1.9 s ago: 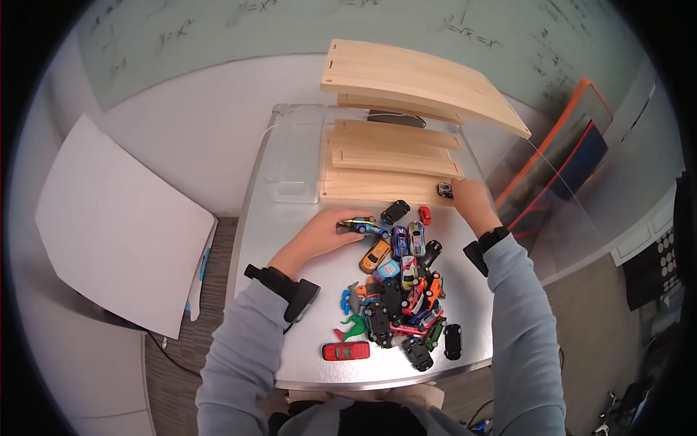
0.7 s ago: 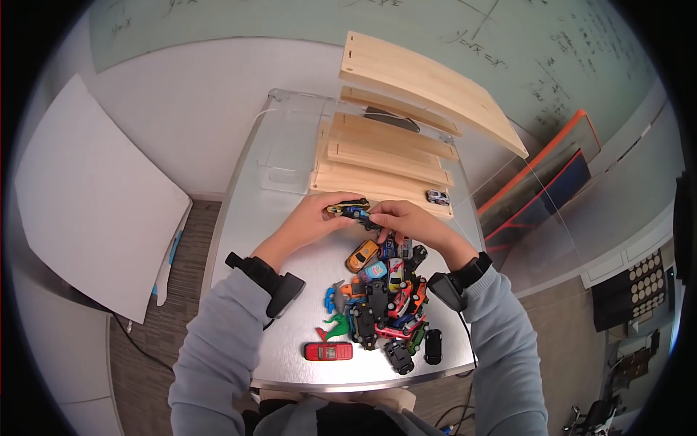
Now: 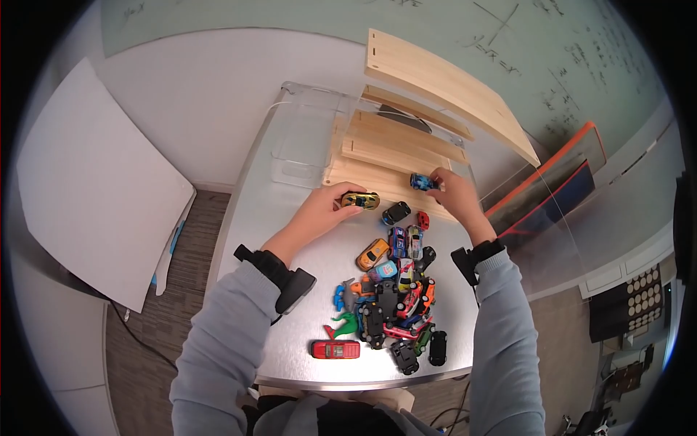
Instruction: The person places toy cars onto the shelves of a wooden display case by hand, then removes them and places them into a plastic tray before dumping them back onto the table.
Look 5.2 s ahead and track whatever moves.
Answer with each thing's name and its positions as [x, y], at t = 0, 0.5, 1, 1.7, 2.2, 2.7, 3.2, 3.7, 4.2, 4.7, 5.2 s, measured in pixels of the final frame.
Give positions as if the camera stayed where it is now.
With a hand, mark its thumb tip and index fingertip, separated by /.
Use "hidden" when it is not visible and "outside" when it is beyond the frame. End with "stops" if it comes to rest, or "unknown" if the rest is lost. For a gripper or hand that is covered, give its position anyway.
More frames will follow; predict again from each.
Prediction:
gold and black toy race car: [360, 199] [359, 200] [361, 198] [393, 182] [393, 181] [393, 181] hidden hidden hidden [391, 181] [390, 181]
blue and white toy car: [395, 213] [395, 213] [395, 213] [395, 213] [394, 213] [375, 204] [363, 195] [359, 172] [360, 176] stops
left hand: [358, 211]/[363, 193] [359, 209]/[363, 194] [360, 204]/[364, 189] [357, 195]/[366, 193] [358, 196]/[366, 199] [361, 198]/[364, 188] [352, 189]/[350, 186] [349, 197]/[355, 200] [350, 197]/[355, 191] [349, 197]/[344, 172] [352, 200]/[344, 173]
right hand: [430, 194]/[433, 182] [429, 200]/[432, 186] [380, 215]/[378, 194] [399, 191]/[401, 179] [401, 213]/[397, 197] [376, 211]/[378, 209] [370, 206]/[370, 184] [369, 179]/[372, 168] [375, 183]/[377, 174] [396, 189]/[398, 176] [390, 189]/[392, 174]

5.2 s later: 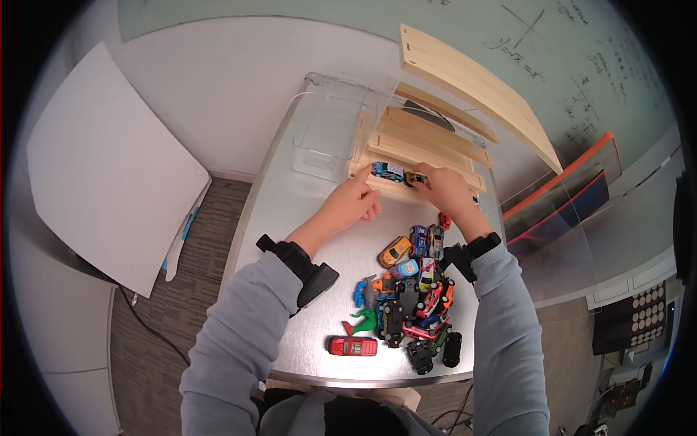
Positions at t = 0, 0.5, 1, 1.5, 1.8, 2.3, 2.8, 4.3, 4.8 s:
small light blue toy van: [405, 268] [405, 268] [405, 268] [405, 268] [406, 269] [388, 169] [367, 163] stops
left hand: [378, 194]/[371, 167] [379, 197]/[372, 169] [380, 199]/[373, 168] [382, 192]/[389, 189] [383, 193]/[389, 198] [389, 220]/[388, 227] [375, 189]/[379, 191] [374, 198]/[382, 196] [374, 197]/[383, 197]
right hand: [416, 185]/[418, 171] [407, 183]/[409, 169] [439, 200]/[445, 198] [447, 227]/[452, 217] [417, 277]/[408, 263] [390, 176]/[404, 166] [388, 161]/[397, 153] [429, 197]/[428, 187] [368, 172]/[372, 154]

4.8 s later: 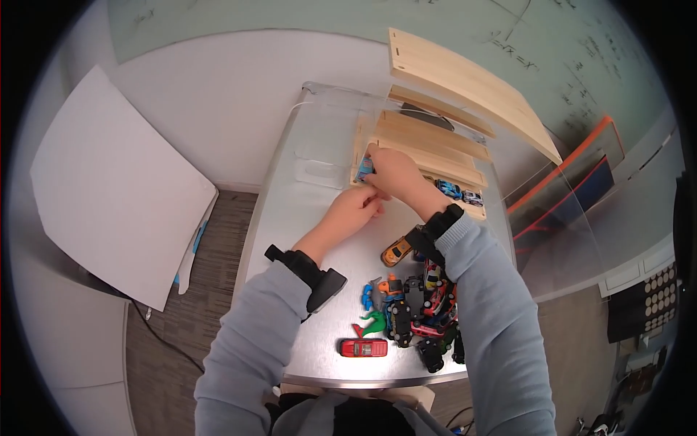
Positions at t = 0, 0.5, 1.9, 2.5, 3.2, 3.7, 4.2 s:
tiny red toy car: hidden hidden [471, 197] [469, 218] [486, 272] [458, 222] [458, 222]
amber yellow toy car: [396, 252] [396, 252] [396, 252] [396, 252] [405, 252] [403, 247] [419, 196]
left hand: [376, 201]/[385, 200] [377, 201]/[385, 201] [376, 202]/[386, 201] [377, 205]/[386, 202] [413, 272]/[401, 249] [411, 265]/[402, 241] [419, 217]/[406, 202]
right hand: [369, 177]/[372, 158] [370, 178]/[369, 158] [473, 202]/[476, 196] [472, 222]/[476, 219] [491, 276]/[497, 274] [499, 244]/[487, 247] [501, 239]/[489, 241]

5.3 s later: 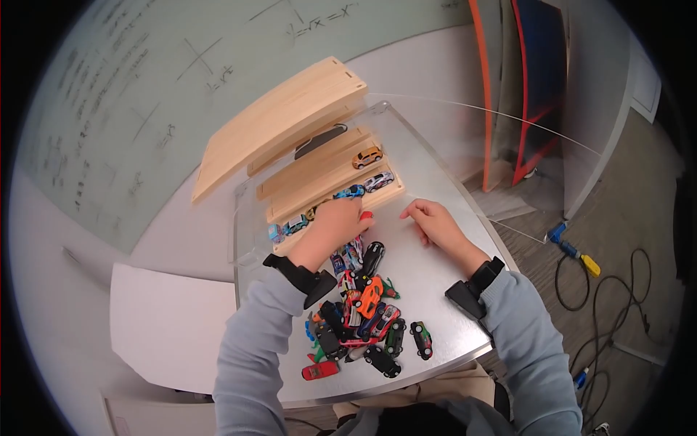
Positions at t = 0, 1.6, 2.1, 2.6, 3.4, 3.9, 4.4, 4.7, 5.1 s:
silver and green toy race car: [328, 263] [328, 263] [328, 263] [328, 263] [314, 258] [295, 209] [298, 186] [300, 189] [309, 186]
left hand: [367, 220]/[356, 210] [339, 170]/[344, 151] [327, 174]/[321, 164] [335, 240]/[324, 236] [317, 263]/[307, 251] [309, 220]/[298, 204] [293, 178]/[291, 182] [304, 192]/[296, 185] [312, 190]/[306, 180]

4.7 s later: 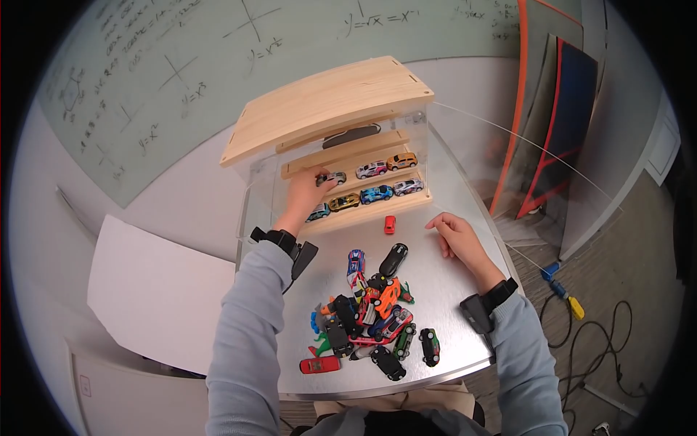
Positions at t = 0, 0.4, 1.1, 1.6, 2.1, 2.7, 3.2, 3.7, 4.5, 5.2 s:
dark blue and purple toy race car: [356, 264] [356, 264] [357, 254] [323, 195] [305, 189] [312, 185] stops
glossy black toy sports car: [393, 259] [393, 259] [393, 259] [393, 259] [393, 259] [393, 259] [393, 259] [403, 257] [380, 132] [390, 133]
left hand: [334, 181]/[326, 173] [342, 181]/[337, 170] [364, 262]/[354, 245] [336, 204]/[328, 194] [305, 175]/[295, 173] [312, 181]/[305, 179] [318, 179]/[315, 173] [404, 270]/[402, 247] [384, 137]/[379, 125] [390, 138]/[385, 126]

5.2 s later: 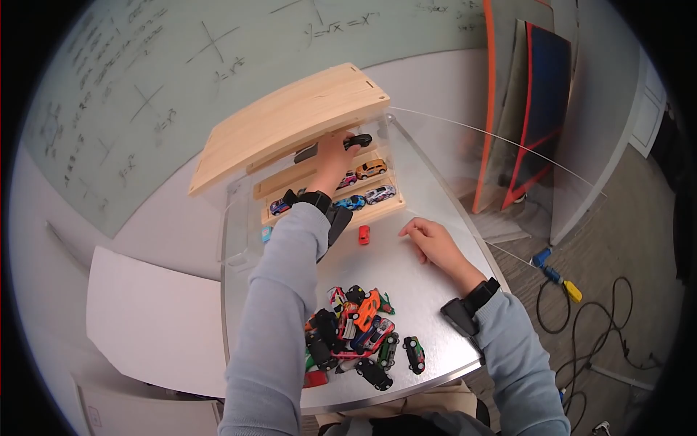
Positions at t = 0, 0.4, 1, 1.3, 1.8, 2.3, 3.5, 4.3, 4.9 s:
bright orange toy sports car: [367, 308] [367, 308] [364, 308] [364, 287] [302, 173] [302, 152] [323, 154] stops
red toy car with white stripes: hidden hidden [346, 354] [346, 354] [346, 354] [346, 354] [346, 354] [357, 296] [354, 291]
red and black toy rescue vehicle: [347, 319] [347, 319] [347, 319] [347, 319] [347, 319] [347, 319] [347, 319] [321, 284] [307, 265]
white, yellow and red toy car: [337, 298] [337, 298] [337, 298] [337, 298] [337, 298] [337, 298] hidden [329, 258] [321, 249]
olive and blue toy jeep: hidden hidden hidden [368, 308] [368, 308] [368, 308] [368, 308] [368, 308] [339, 299]
left hand: [357, 147]/[351, 135] [364, 151]/[361, 142] [368, 332]/[373, 297] [362, 304]/[372, 284] [307, 171]/[302, 164] [314, 152]/[305, 148] [389, 282]/[400, 249] [340, 302]/[343, 274] [322, 271]/[317, 255]
right hand: [411, 231]/[404, 238] [411, 230]/[404, 237] [409, 228]/[403, 236] [411, 231]/[404, 237] [410, 231]/[404, 237] [410, 232]/[404, 237] [410, 231]/[404, 237] [410, 229]/[402, 238] [375, 289]/[374, 273]

